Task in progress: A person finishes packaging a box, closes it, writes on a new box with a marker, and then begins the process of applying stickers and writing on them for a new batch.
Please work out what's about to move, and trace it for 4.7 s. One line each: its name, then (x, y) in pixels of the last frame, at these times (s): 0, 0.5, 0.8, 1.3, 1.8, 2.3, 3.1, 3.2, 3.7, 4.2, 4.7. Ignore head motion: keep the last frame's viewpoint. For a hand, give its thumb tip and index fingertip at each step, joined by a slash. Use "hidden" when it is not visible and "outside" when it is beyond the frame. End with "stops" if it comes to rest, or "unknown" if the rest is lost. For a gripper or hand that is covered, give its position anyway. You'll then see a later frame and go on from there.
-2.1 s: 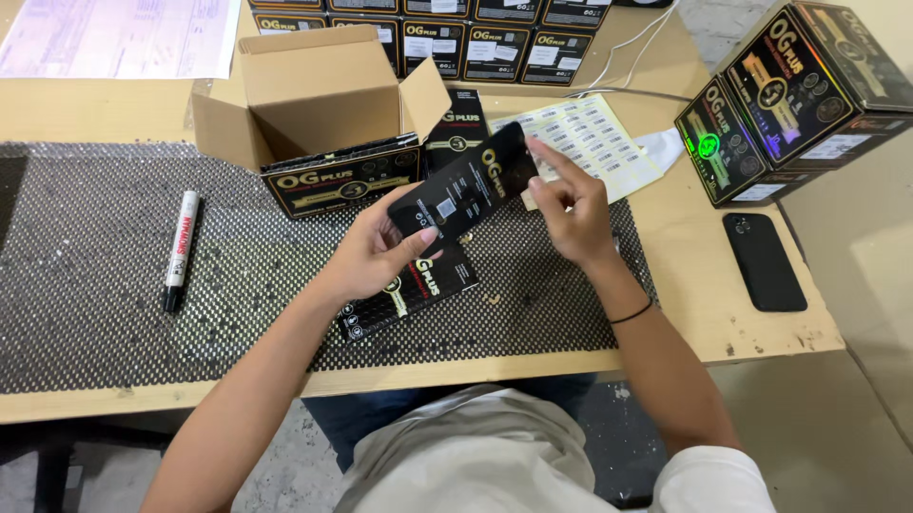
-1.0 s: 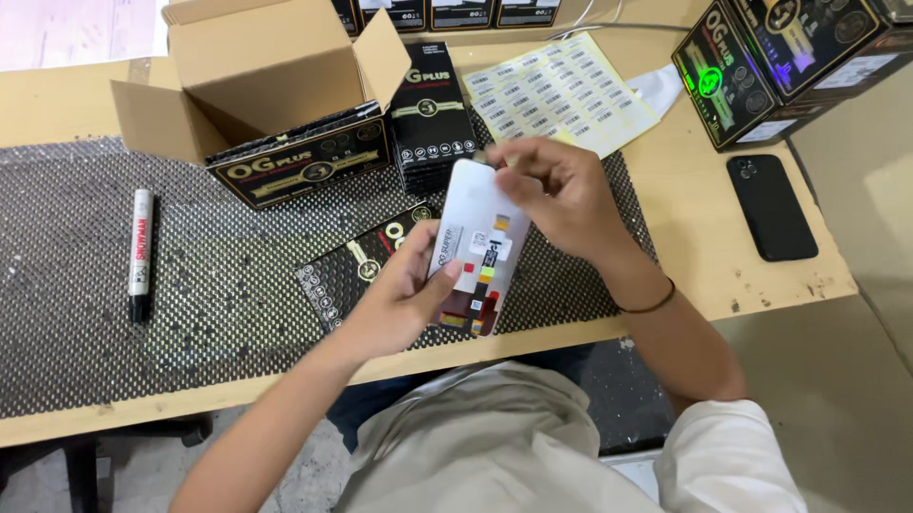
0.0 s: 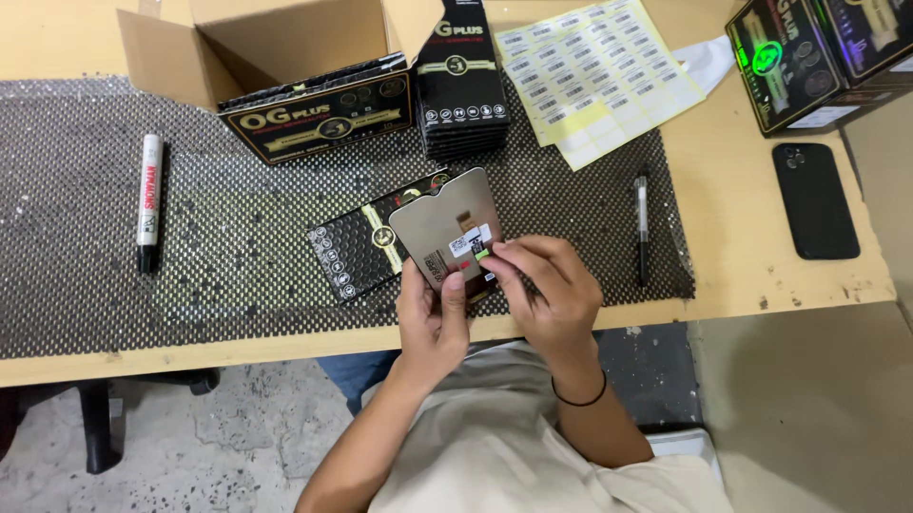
phone display panel with silver back: (451, 235) (455, 240) (442, 231) (434, 229) (428, 232) (409, 239) (528, 211) (541, 196) (511, 194) (501, 191) (490, 194)
left hand: (451, 275)/(446, 241) (427, 271)/(444, 235) (425, 272)/(438, 238) (421, 273)/(431, 244) (421, 269)/(428, 241) (406, 288)/(389, 249) (514, 308)/(474, 238) (515, 326)/(499, 279) (471, 348)/(494, 373) (501, 342)/(497, 336) (505, 340)/(497, 350)
right hand: (486, 256)/(495, 247) (464, 266)/(521, 207) (466, 261)/(481, 243) (479, 259)/(480, 263) (482, 268)/(472, 263) (476, 319)/(473, 302) (504, 304)/(510, 267) (523, 301)/(520, 287) (519, 300)/(518, 295) (506, 296)/(508, 298) (492, 291)/(495, 295)

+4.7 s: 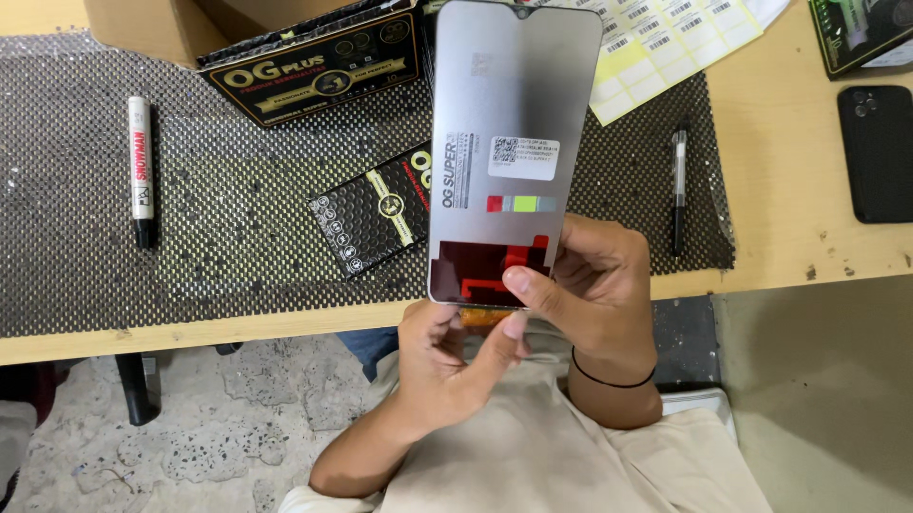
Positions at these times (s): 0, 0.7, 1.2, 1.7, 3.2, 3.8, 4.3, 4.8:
phone display panel with silver back: (506, 154) (578, 102) (563, 113) (560, 119) (459, 208) (460, 219) (475, 224) (462, 221)
left hand: (521, 320)/(513, 329) (511, 362)/(506, 338) (539, 402)/(540, 389) (536, 396)/(545, 394) (442, 268)/(450, 223) (497, 305)/(451, 213) (513, 338)/(451, 218) (491, 300)/(411, 203)
right hand: (508, 267)/(511, 270) (569, 178)/(565, 167) (568, 175)/(561, 154) (567, 177)/(560, 159) (468, 245)/(467, 239) (516, 235)/(511, 240) (541, 236)/(536, 235) (526, 244)/(514, 236)

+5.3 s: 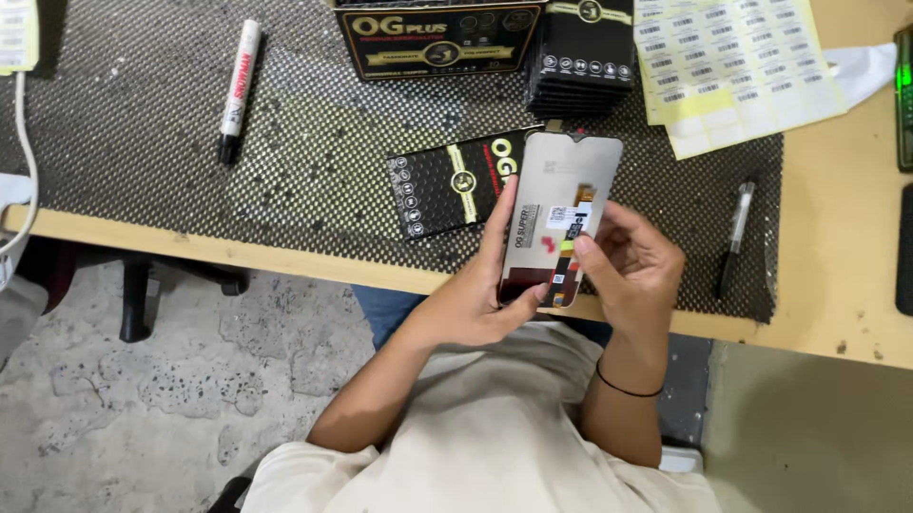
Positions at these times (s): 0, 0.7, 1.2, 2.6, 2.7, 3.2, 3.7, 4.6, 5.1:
phone display panel with silver back: (561, 218) (558, 224) (533, 213) (525, 213) (521, 224) (519, 222) (533, 225) (552, 244) (523, 224)
black and clear pen: (735, 238) (735, 238) (735, 238) (735, 238) (735, 238) (735, 238) (735, 238) (735, 238) (717, 228)
small white barcode sticker: hidden hidden hidden (725, 133) (666, 207) (570, 234) (553, 230) (568, 232) (533, 209)
left hand: (541, 292)/(513, 175) (540, 296)/(514, 180) (527, 266)/(515, 193) (523, 258)/(507, 218) (522, 252)/(504, 224) (528, 266)/(489, 197) (533, 261)/(559, 258) (550, 280)/(572, 280) (537, 265)/(552, 253)
right hand: (576, 242)/(598, 203) (532, 262)/(591, 215) (674, 214)/(675, 174) (741, 132)/(768, 148) (676, 212)/(694, 211) (553, 262)/(591, 237) (554, 230)/(582, 212) (569, 248)/(612, 168) (715, 256)/(733, 241)

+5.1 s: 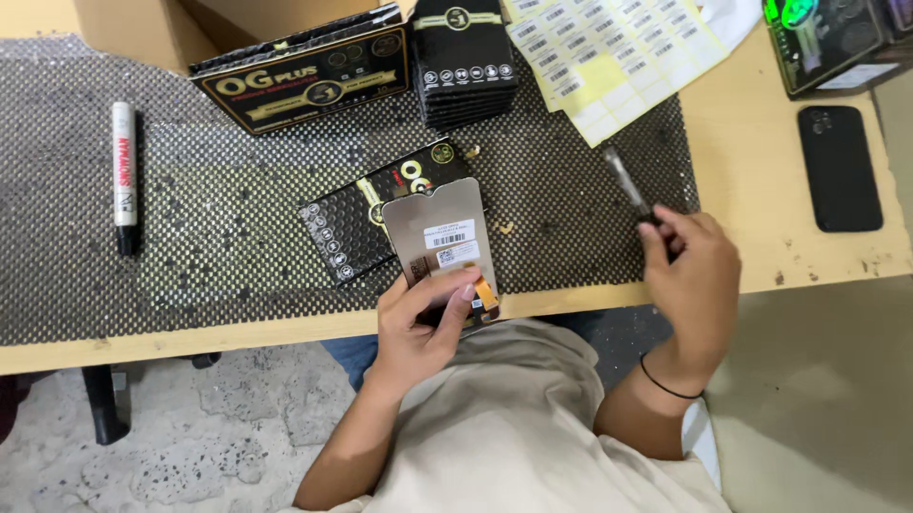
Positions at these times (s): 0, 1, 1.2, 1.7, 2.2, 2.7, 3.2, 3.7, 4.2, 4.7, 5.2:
phone display panel with silver back: (444, 252) (436, 254) (435, 251) (434, 251) (433, 251) (429, 252) (430, 252) (459, 265) (503, 288) (627, 203) (648, 219)
black OG Plus sleeve: (377, 214) (377, 214) (377, 214) (377, 214) (377, 214) (377, 214) (377, 214) (377, 214) (377, 214) (443, 233) (476, 278)
black and clear pen: (638, 201) (548, 291) (544, 293) (543, 295) (540, 299) (543, 299) (541, 306) (607, 177) (618, 181) stops
small white barcode sticker: (449, 235) (444, 242) (443, 242) (441, 241) (439, 242) (437, 245) (438, 244) (470, 249) (518, 269) (671, 200) (690, 223)
left hand: (469, 288)/(478, 274) (459, 284)/(476, 272) (458, 285)/(474, 273) (458, 287)/(474, 275) (454, 285)/(472, 276) (455, 284)/(472, 278) (456, 286)/(475, 280) (460, 295)/(456, 256) (483, 323)/(449, 228) (482, 285)/(421, 184) (514, 316)/(474, 232)
right hand: (642, 228)/(656, 210) (482, 235)/(502, 270) (480, 234)/(501, 269) (483, 231)/(499, 271) (481, 232)/(497, 273) (486, 235)/(502, 273) (482, 236)/(499, 278) (575, 186)/(607, 172) (516, 291)/(535, 216) (686, 214)/(732, 202) (695, 240)/(748, 231)

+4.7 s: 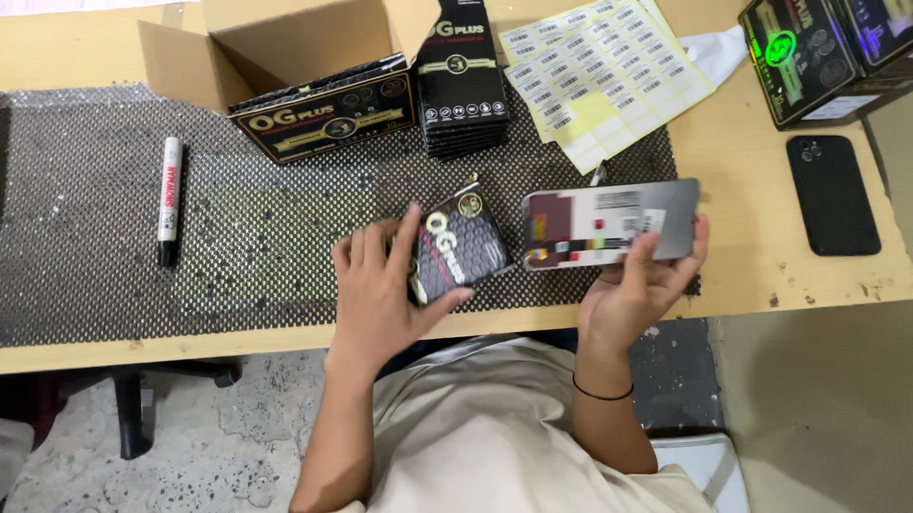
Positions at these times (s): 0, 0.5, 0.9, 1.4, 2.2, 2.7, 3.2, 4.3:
phone display panel with silver back: (611, 225) (630, 240) hidden hidden hidden hidden hidden hidden
black OG Plus sleeve: (435, 249) (460, 288) (477, 265) (314, 51) (324, 45) (361, 73) hidden hidden
small white barcode sticker: (651, 222) (669, 244) hidden hidden hidden hidden hidden hidden
black OG Plus sleeve: (458, 64) (458, 64) (458, 64) (458, 64) (458, 64) (465, 59) (471, 154) (441, 154)
left hand: (473, 299)/(417, 206) (497, 324)/(459, 247) (509, 291)/(471, 235) (269, 85)/(277, 72) (312, 44)/(317, 16) (373, 72)/(351, 34) (490, 207)/(453, 80) (458, 199)/(494, 108)
right hand: (664, 235)/(708, 224) (674, 260)/(724, 251) (548, 291)/(548, 249) (525, 276)/(533, 216) (494, 278)/(482, 230) (495, 79)/(514, 110) (438, 237)/(425, 177) (503, 159)/(496, 163)

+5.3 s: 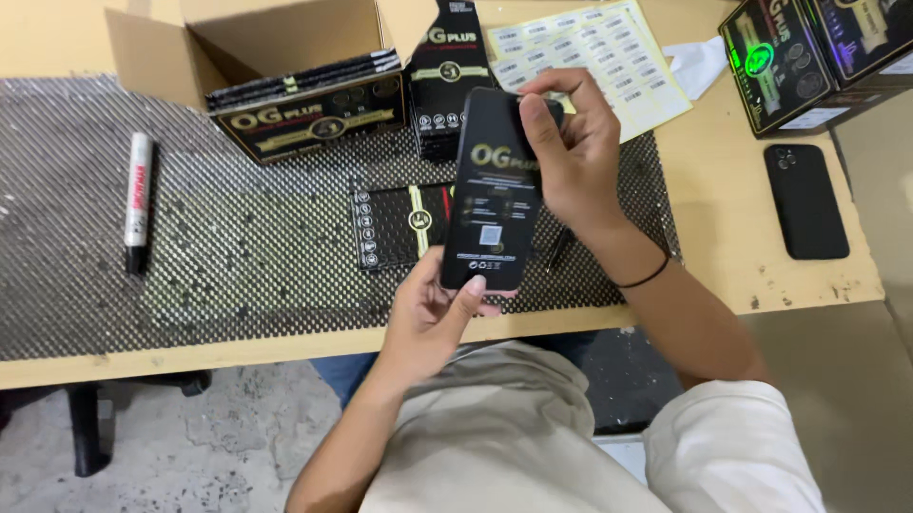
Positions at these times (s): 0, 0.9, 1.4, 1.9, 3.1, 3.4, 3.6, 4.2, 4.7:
phone display panel with black glass: (495, 192) (441, 211) (433, 198) (440, 207) (443, 218) (443, 219) (443, 214) (447, 213) (420, 215)
clear printed protective film: (495, 192) (435, 264) (525, 306) (539, 313) (528, 315) (528, 314) (530, 314) (529, 318) (452, 354)
left hand: (481, 281)/(482, 254) (453, 293)/(423, 256) (462, 293)/(417, 239) (464, 299)/(426, 244) (459, 307)/(423, 255) (457, 308)/(424, 254) (461, 309)/(426, 254) (456, 310)/(420, 256) (441, 316)/(382, 270)
right hand: (529, 102)/(526, 98) (460, 324)/(454, 327) (611, 301)/(610, 296) (625, 299)/(622, 292) (612, 297)/(606, 297) (610, 298)/(603, 296) (611, 296)/(605, 294) (622, 309)/(616, 304) (484, 426)/(481, 426)

